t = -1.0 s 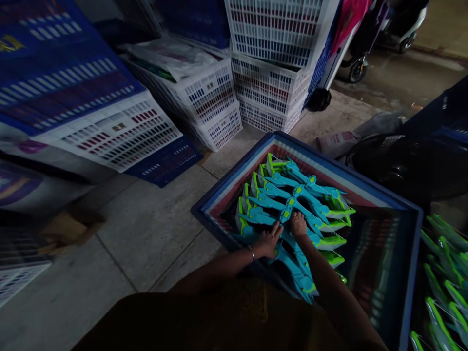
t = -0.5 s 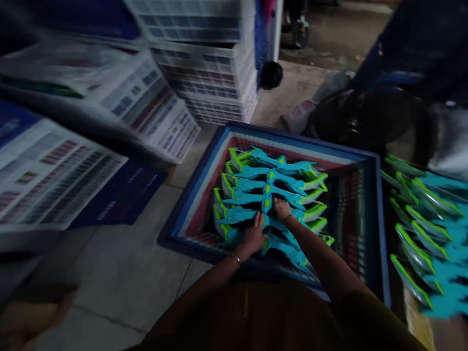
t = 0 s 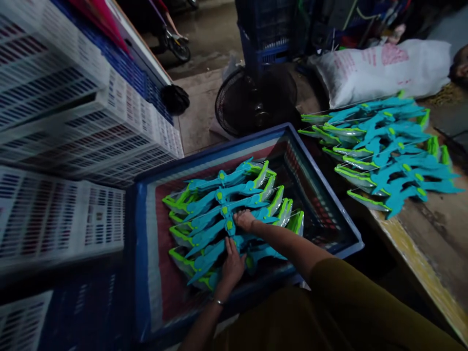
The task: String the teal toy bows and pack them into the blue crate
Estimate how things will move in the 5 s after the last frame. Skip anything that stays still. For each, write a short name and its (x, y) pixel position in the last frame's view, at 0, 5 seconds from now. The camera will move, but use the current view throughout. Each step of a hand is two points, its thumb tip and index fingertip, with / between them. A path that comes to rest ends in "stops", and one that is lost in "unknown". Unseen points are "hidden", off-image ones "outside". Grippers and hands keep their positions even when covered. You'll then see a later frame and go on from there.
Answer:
left hand: (242, 252)/(231, 237) (240, 233)/(233, 220)

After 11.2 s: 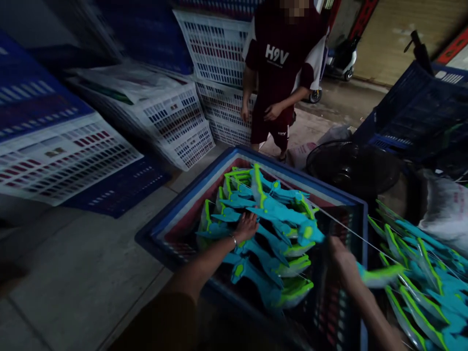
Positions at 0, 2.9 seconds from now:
left hand: (256, 223)/(259, 211) (212, 198)/(214, 194)
right hand: (309, 234)/(313, 231) (270, 280)/(270, 278)

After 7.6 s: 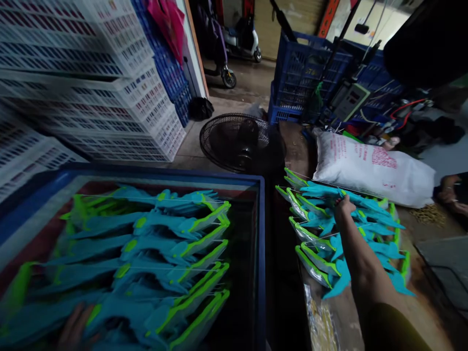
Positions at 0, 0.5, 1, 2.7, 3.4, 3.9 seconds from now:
teal and green toy bow: hidden outside (238, 303) hidden hidden hidden
teal and green toy bow: hidden hidden hidden (352, 210) (296, 211) (234, 213)

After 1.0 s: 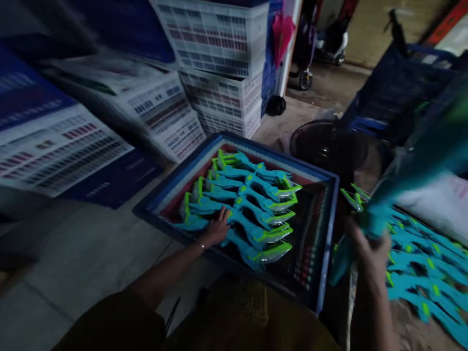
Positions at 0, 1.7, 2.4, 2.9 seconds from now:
teal and green toy bow: hidden (422, 233) (370, 208) (331, 189)
right hand: (324, 216)/(332, 207) (412, 229)/(413, 233) unknown

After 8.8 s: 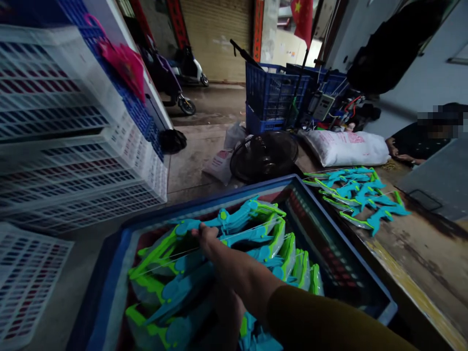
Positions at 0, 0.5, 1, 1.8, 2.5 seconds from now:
right hand: (201, 220)/(203, 226) (193, 212)/(197, 224) (294, 203)/(291, 204) (383, 253)/(376, 246) (372, 253)/(370, 245)

